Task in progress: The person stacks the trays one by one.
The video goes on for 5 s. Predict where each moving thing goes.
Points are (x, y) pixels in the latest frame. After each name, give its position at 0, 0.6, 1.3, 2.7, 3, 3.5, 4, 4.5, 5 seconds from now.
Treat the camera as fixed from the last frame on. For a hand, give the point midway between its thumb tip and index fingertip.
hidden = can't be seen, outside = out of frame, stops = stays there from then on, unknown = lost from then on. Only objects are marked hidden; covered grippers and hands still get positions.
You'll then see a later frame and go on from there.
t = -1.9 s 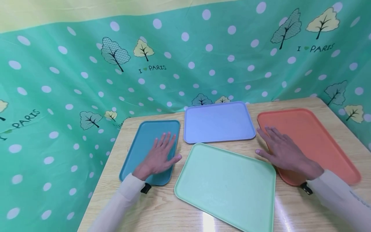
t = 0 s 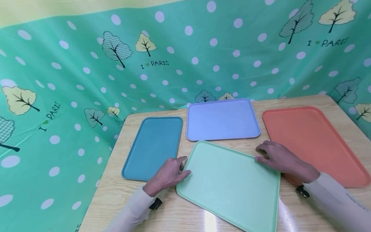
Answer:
left hand: (186, 165) (183, 168) (180, 169) (196, 147) (200, 144) (202, 143) (203, 140) stops
right hand: (255, 156) (255, 161) (259, 166) (256, 178) (258, 178) (259, 182) stops

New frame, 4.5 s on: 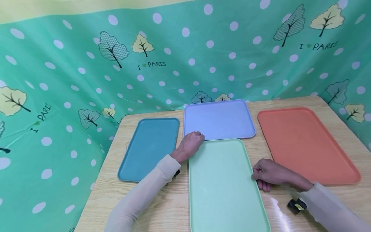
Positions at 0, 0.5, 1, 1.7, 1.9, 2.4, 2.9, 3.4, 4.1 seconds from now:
mint green tray: (225, 183) (222, 183) (218, 183) (214, 185) stops
left hand: (200, 140) (199, 139) (198, 138) (188, 127) (185, 125) (183, 122) (182, 126) stops
right hand: (254, 182) (253, 182) (251, 181) (256, 148) (255, 142) (253, 134) (252, 139) (251, 138) (252, 135)

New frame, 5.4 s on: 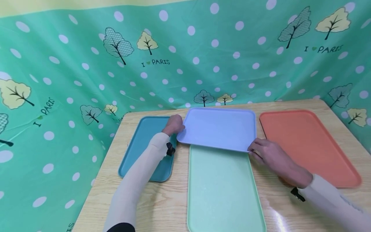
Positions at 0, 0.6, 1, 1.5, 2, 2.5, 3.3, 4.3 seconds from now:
lavender tray: (218, 129) (220, 137) (221, 145) (222, 150) (222, 152) stops
left hand: (178, 127) (181, 127) (183, 129) (185, 130) (186, 130) (183, 131) (179, 135) (176, 137)
right hand: (249, 154) (244, 170) (239, 184) (233, 195) (228, 201) (228, 201) (228, 199) (258, 147)

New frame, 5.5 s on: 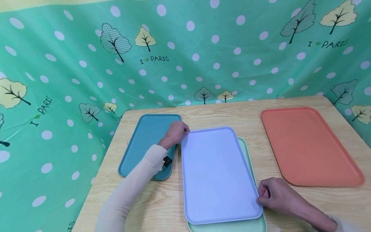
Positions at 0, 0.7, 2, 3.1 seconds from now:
lavender tray: (218, 173) (221, 180) stops
left hand: (186, 132) (193, 135) (196, 138) (206, 131)
right hand: (260, 203) (263, 218) (264, 218) (277, 191)

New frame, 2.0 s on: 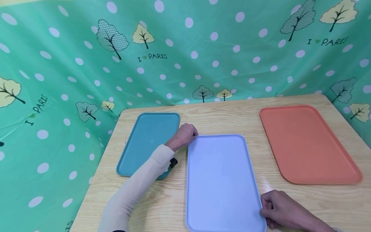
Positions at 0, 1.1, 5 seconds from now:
lavender tray: (222, 181) (181, 200) (181, 200)
coral red tray: (307, 142) (307, 142) (286, 140)
left hand: (195, 137) (205, 130) (246, 129)
right hand: (263, 217) (276, 189) (326, 144)

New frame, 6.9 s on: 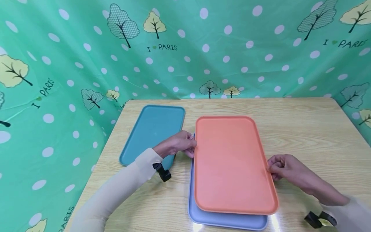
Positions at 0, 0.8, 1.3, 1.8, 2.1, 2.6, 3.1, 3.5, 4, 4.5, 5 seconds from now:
coral red tray: (231, 162) (224, 170) (224, 174) stops
left hand: (193, 146) (188, 156) (189, 160) (191, 162) (190, 161) (188, 159) (180, 151) (165, 141) (145, 132) (133, 130) (127, 131)
right hand: (268, 171) (260, 180) (261, 184) (262, 188) (261, 188) (263, 181) (252, 163) (224, 149) (196, 143) (180, 139) (176, 141)

